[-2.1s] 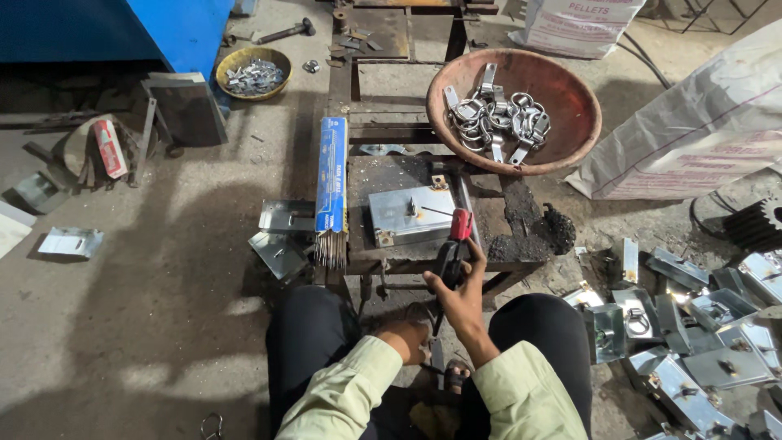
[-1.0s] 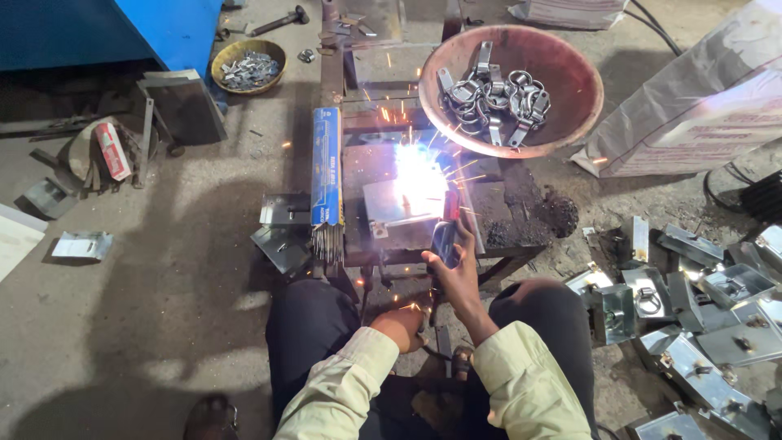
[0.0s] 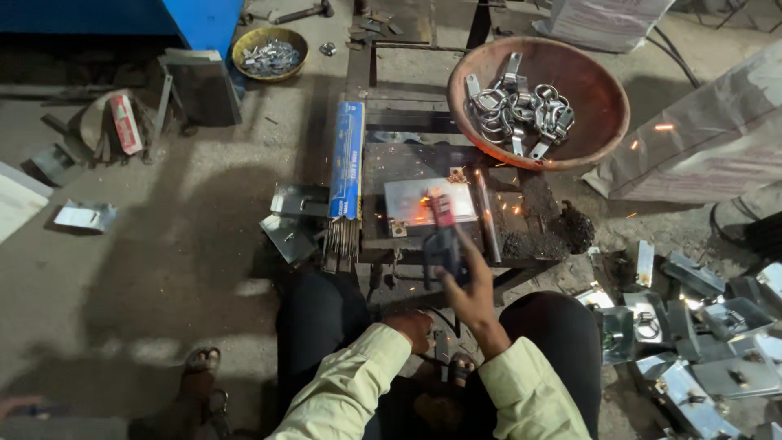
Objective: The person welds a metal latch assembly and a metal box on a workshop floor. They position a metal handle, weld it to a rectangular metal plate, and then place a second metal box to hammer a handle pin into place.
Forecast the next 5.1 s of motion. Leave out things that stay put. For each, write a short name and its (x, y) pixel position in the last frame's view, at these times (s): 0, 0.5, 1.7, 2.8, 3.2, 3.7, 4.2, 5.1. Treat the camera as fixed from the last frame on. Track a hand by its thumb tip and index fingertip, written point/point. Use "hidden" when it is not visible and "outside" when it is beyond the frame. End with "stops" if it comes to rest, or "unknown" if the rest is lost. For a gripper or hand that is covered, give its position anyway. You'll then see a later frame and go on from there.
red and black electrode holder: (446, 235) (418, 236) (416, 226) (649, 264) (620, 384) hidden hidden hidden
rectangular metal box with latch: (425, 203) (425, 203) (425, 203) (425, 203) (442, 202) (524, 214) hidden hidden
left hand: (434, 344)/(425, 328) (435, 339)/(428, 322) (318, 196)/(306, 167) (380, 230)/(370, 188) (405, 228)/(390, 182) (493, 248)/(474, 223) (492, 329)/(501, 299) (441, 305)/(436, 288)
right hand: (441, 267)/(458, 226) (433, 266)/(429, 241) (428, 262)/(426, 233) (642, 305)/(625, 294) (643, 386)/(637, 381) (678, 399)/(684, 393) (598, 359)/(600, 355) (516, 149)/(518, 141)

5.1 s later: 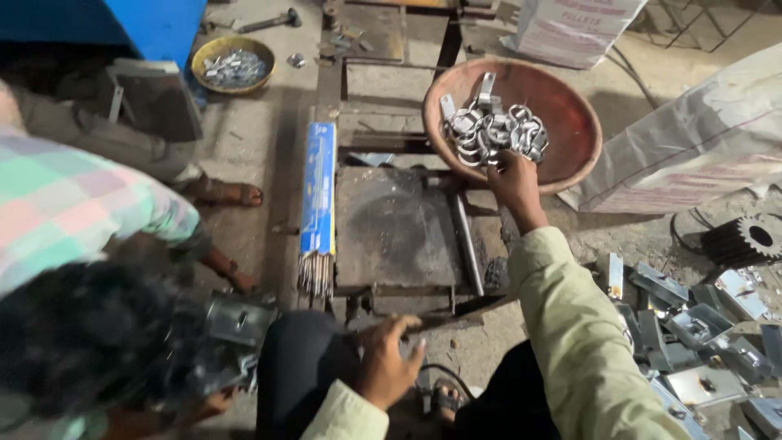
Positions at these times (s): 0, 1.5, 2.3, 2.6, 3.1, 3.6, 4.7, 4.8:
open slotted metal box: (238, 321) (241, 315) (376, 228) (410, 249) (422, 258) (433, 286) stops
metal ring handle latch: (503, 159) (452, 286) (502, 285) (526, 288) (512, 279) (446, 299) (433, 295) (433, 295)
left hand: (422, 342)/(416, 324) (269, 333)/(269, 322) (344, 245)/(351, 230) (361, 265)/(374, 255) (426, 303)/(440, 298) (443, 307)/(439, 291) (451, 347)/(445, 315) (449, 344)/(444, 318)
right hand: (489, 169)/(491, 160) (443, 310)/(445, 301) (492, 296)/(490, 297) (515, 295)/(511, 298) (504, 301)/(511, 280) (459, 323)/(455, 305) (484, 273)/(493, 258) (477, 279)/(483, 269)

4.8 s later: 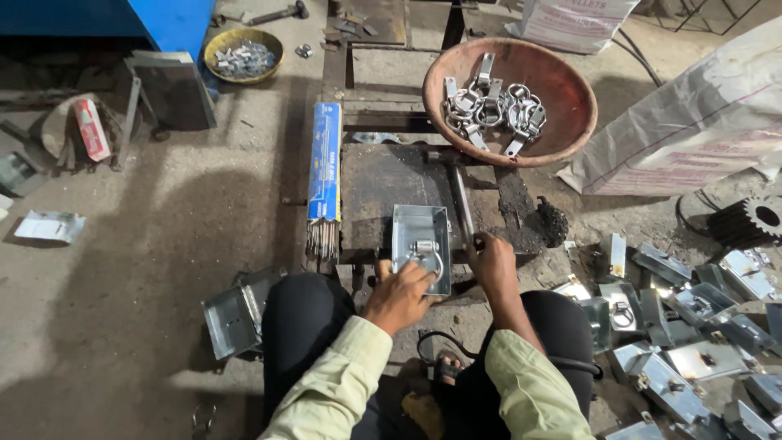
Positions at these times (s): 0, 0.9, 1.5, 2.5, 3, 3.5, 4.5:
open slotted metal box: (422, 248) (421, 251) (423, 249) (421, 246) (405, 193) (398, 194) (389, 187)
metal ring handle latch: (424, 257) (429, 257) (430, 255) (421, 261) (425, 211) (417, 210) (393, 173)
metal-handled hammer: (463, 203) (548, 329) (518, 224) (489, 240) (470, 253) (450, 222) (457, 220)
left hand: (438, 302)/(434, 278) (439, 305)/(436, 278) (439, 307)/(437, 283) (431, 289)/(428, 286) (406, 162)/(397, 168) (397, 150)/(389, 166) (360, 207)/(370, 210)
right hand: (467, 245)/(474, 236) (528, 359)/(530, 337) (515, 284)/(505, 278) (482, 264)/(487, 250) (468, 279)/(481, 251) (444, 264)/(453, 240) (478, 232)/(477, 213)

